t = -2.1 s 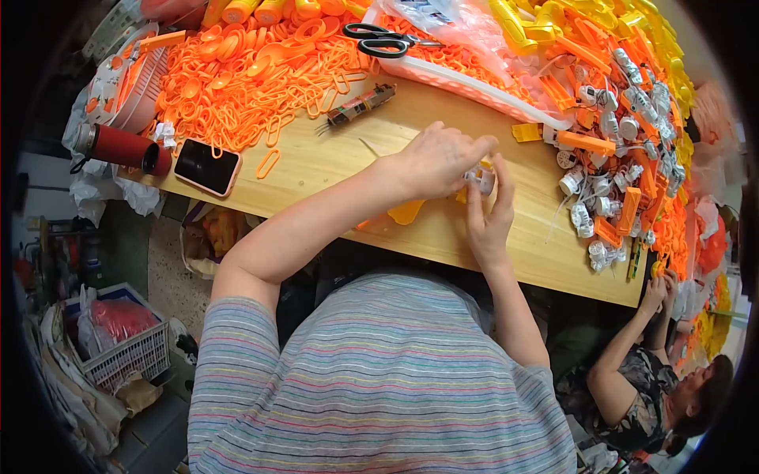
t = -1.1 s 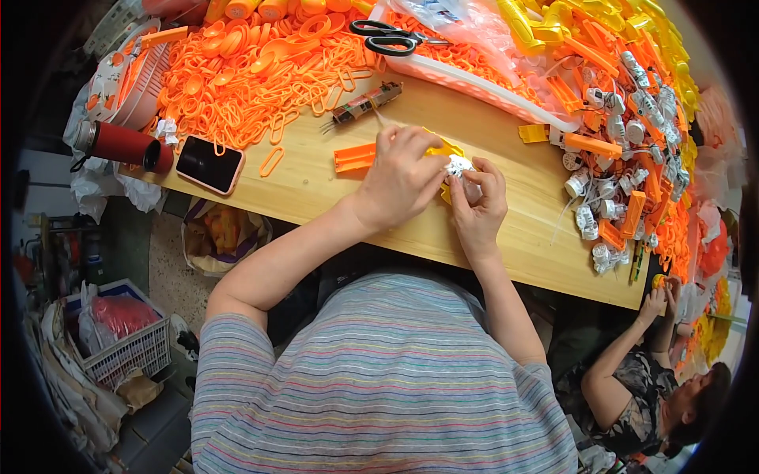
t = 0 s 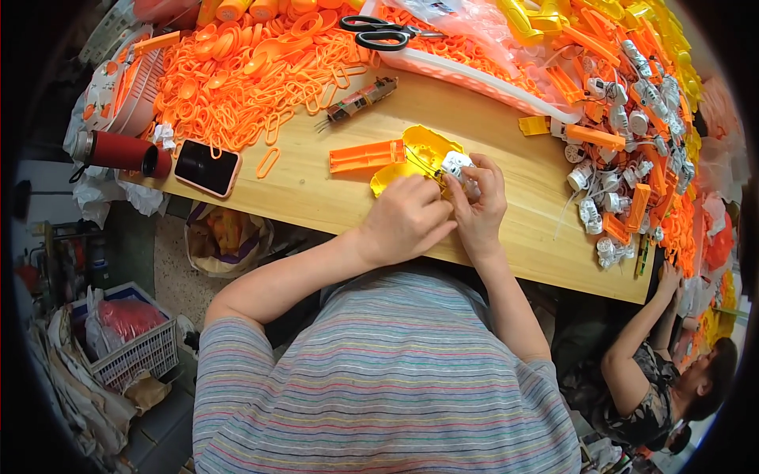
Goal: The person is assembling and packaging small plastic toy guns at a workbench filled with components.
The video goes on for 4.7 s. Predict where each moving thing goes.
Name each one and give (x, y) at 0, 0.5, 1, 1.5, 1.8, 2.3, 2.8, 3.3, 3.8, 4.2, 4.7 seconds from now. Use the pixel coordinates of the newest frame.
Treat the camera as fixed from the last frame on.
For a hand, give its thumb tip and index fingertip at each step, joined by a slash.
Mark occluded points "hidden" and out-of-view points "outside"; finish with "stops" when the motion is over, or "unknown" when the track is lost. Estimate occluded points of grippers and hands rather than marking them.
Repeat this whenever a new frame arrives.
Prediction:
yellow toy gun shell half: (422, 154) (428, 136) (446, 145) (435, 140) (440, 143) (448, 147) (448, 149) (449, 151) (419, 152) (433, 142) (448, 149)
orange battery compartment with trigger: (366, 156) (366, 156) (366, 156) (366, 156) (366, 156) (366, 156) (366, 156) (366, 156) (388, 169) (429, 151) (432, 142)
left hand: (445, 227)/(447, 209) (441, 179)/(453, 164) (440, 167)/(436, 159) (430, 170)/(439, 162) (431, 166)/(437, 159) (440, 157)/(441, 152) (435, 161)/(433, 158) (432, 160)/(432, 157) (387, 180)/(393, 146) (432, 164)/(440, 133) (426, 153)/(429, 128)

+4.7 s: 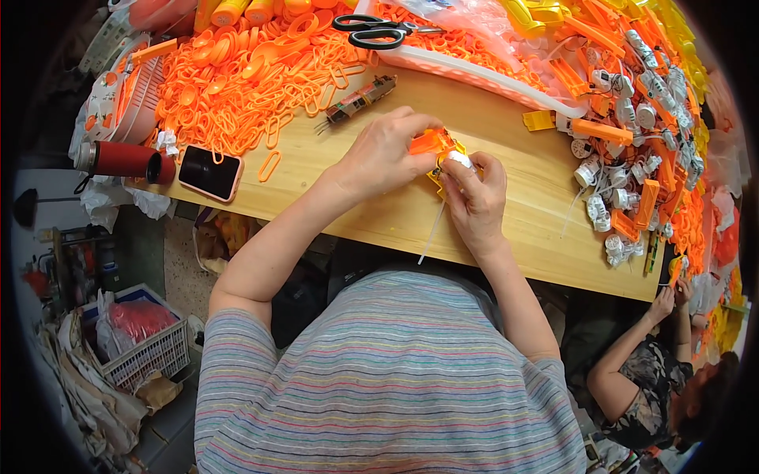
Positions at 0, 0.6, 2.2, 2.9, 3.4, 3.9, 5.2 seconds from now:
yellow toy gun shell half: (451, 147) (447, 141) (443, 134) (412, 132) (402, 144) (404, 105) (404, 105)
white motor mechanism with tube: (459, 162) (461, 159) (468, 151) (463, 153) (453, 163) (452, 144) (454, 128)
orange battery compartment with trigger: (429, 143) (426, 151) (444, 147) (429, 146) (414, 186) stops
taped battery tester with prongs: (359, 100) (359, 100) (359, 100) (359, 100) (368, 94) (337, 92) (378, 75)
left hand: (428, 152)/(431, 126) (428, 156)/(432, 132) (431, 162)/(426, 153) (431, 189)/(428, 182) (361, 105)/(352, 92) (376, 114)/(338, 94) (392, 99)/(363, 78)
right hand: (447, 176)/(450, 162) (448, 176)/(449, 161) (450, 167)/(449, 153) (450, 168)/(449, 155) (450, 169)/(456, 143) (465, 165)/(464, 145) (438, 181)/(452, 181)

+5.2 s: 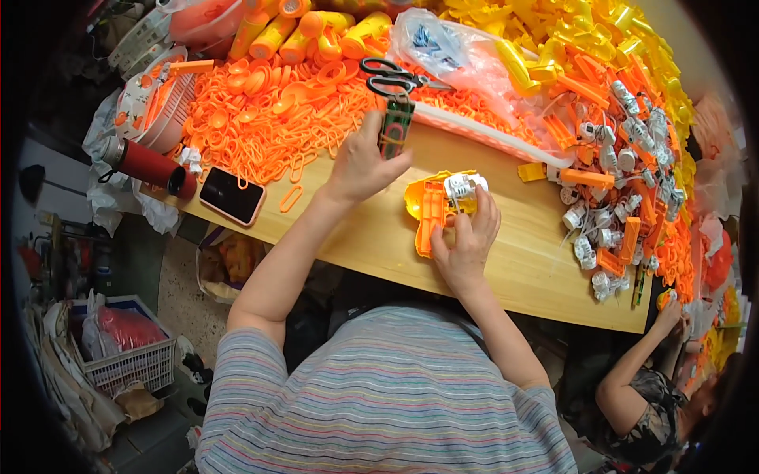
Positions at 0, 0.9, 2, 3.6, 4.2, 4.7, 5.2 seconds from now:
yellow toy gun shell half: (415, 196) (415, 196) (415, 196) (415, 196) (415, 196) (415, 196) (413, 153)
white motor mechanism with tube: (465, 186) (465, 186) (465, 186) (465, 186) (465, 186) (465, 186) (461, 169)
orange battery compartment with trigger: (432, 219) (432, 219) (432, 219) (432, 219) (432, 219) (432, 219) (426, 166)
taped battery tester with prongs: (395, 128) (384, 161) stops
black-handled scissors: (400, 78) (404, 88) (392, 273) (395, 276) (366, 127) (401, 91) (387, 85)
left hand: (405, 150)/(382, 129) (382, 85)/(386, 80) (381, 291)/(372, 279) (389, 297)/(389, 286) (363, 150)/(362, 127) (390, 96)/(386, 93) (416, 223)/(421, 211)
right hand: (440, 225)/(453, 225) (441, 221)/(456, 215) (441, 252)/(447, 254) (443, 250)/(449, 255) (495, 184)/(497, 171) (511, 115)/(516, 114) (515, 112)/(525, 116)

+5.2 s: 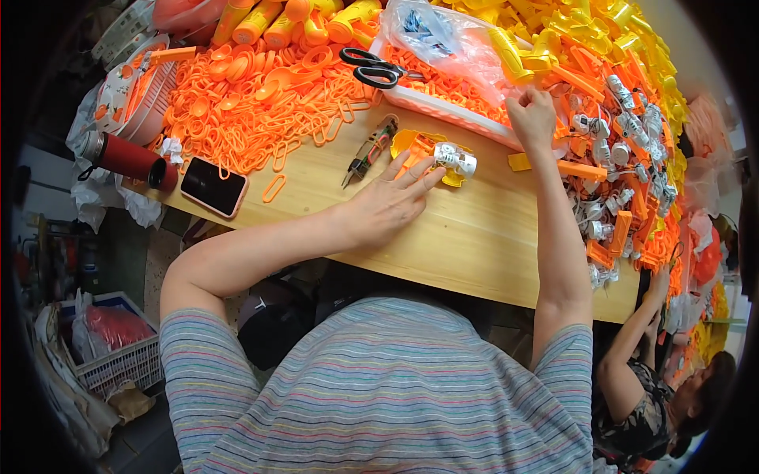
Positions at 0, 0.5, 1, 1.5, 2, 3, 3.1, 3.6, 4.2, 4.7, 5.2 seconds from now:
yellow toy gun shell half: (403, 141) (382, 190) stops
white motor mechanism with tube: (454, 159) (439, 188) (439, 188) (439, 188) (439, 188) (439, 188) (439, 188) (439, 188) (439, 188) (432, 183) (430, 181)
orange battery compartment with trigger: (417, 155) (402, 182) stops
small translucent plastic cap: hidden (476, 193) (465, 205) (462, 209) (463, 208) (459, 212) (451, 215) (439, 214) (426, 213) (413, 203) (428, 202)
left hand: (404, 212)/(409, 201) (420, 237)/(422, 232) (447, 210)/(444, 204) (449, 210)/(443, 206) (452, 216)/(446, 209) (457, 231)/(459, 204) (454, 236)/(457, 207) (433, 250)/(445, 227) (424, 228)/(436, 200) (412, 212)/(421, 189) (416, 209)/(429, 191)
right hand: (508, 102)/(518, 106) (482, 197)/(481, 193) (474, 215)/(472, 204) (470, 218)/(471, 210) (467, 219)/(469, 205) (454, 218)/(466, 206) (445, 222)/(458, 214) (439, 238)/(443, 237) (472, 216)/(474, 182) (453, 217)/(428, 184) (451, 217)/(430, 184)

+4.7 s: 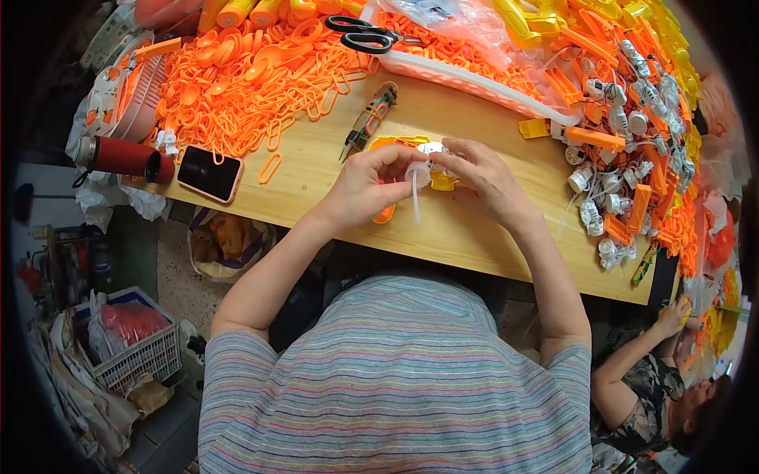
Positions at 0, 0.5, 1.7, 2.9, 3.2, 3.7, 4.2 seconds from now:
white motor mechanism with tube: (434, 150) (432, 148) (433, 152) (451, 155) (451, 155) (451, 155) hidden
small translucent plastic cap: (417, 174) (433, 173) hidden hidden hidden hidden hidden
yellow toy gun cover shell: hidden hidden hidden (451, 91) (407, 155) (423, 164) (424, 165)
left hand: (417, 184)/(426, 159) (421, 181)/(435, 160) (436, 201)/(443, 194) (402, 110)/(411, 91) (414, 156)/(412, 118) (412, 185)/(412, 138) (416, 188)/(417, 141)
right hand: (462, 188)/(434, 153) (460, 188)/(435, 153) (456, 193)/(436, 161) (445, 134)/(469, 112) (395, 217)/(398, 200) (475, 190)/(476, 174) (470, 186)/(466, 173)

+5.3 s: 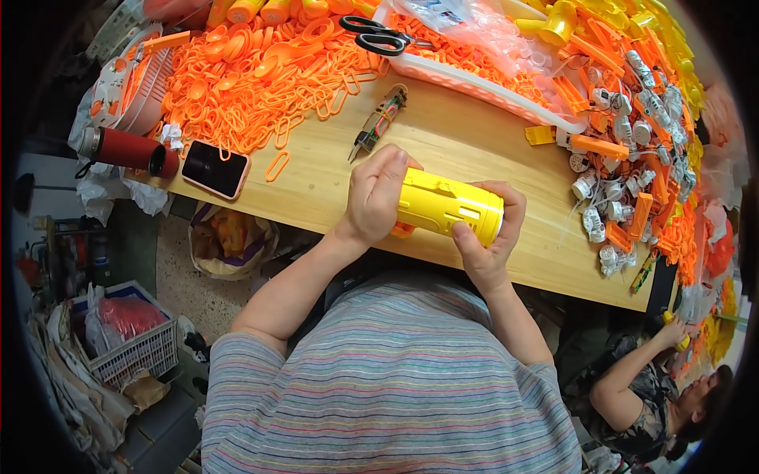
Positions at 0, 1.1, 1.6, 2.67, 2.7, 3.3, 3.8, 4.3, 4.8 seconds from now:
white motor mechanism with tube: hidden (428, 204) (465, 161) (399, 186) (389, 194) hidden hidden hidden hidden
yellow toy gun cover shell: (444, 205) (393, 185) (444, 199) (431, 225) (425, 227) (397, 256) (387, 276) (373, 262) (339, 216)
orange nozzle ring: hidden hidden hidden (335, 168) (340, 166) (370, 225) (364, 266) (346, 255) hidden
left hand: (404, 153)/(416, 169) (294, 109)/(332, 145) (334, 38)/(320, 41) (351, 190)/(341, 146) (352, 190)/(343, 143) (373, 244)/(386, 211) (372, 242)/(400, 229) (352, 228)/(382, 207) (324, 114)/(332, 117)
right hand: (453, 220)/(487, 183) (438, 212)/(435, 188) (441, 202)/(460, 162) (418, 213)/(432, 175) (412, 219)/(424, 179) (373, 268)/(376, 228) (368, 291)/(363, 251) (354, 276)/(347, 234) (348, 237)/(336, 170)

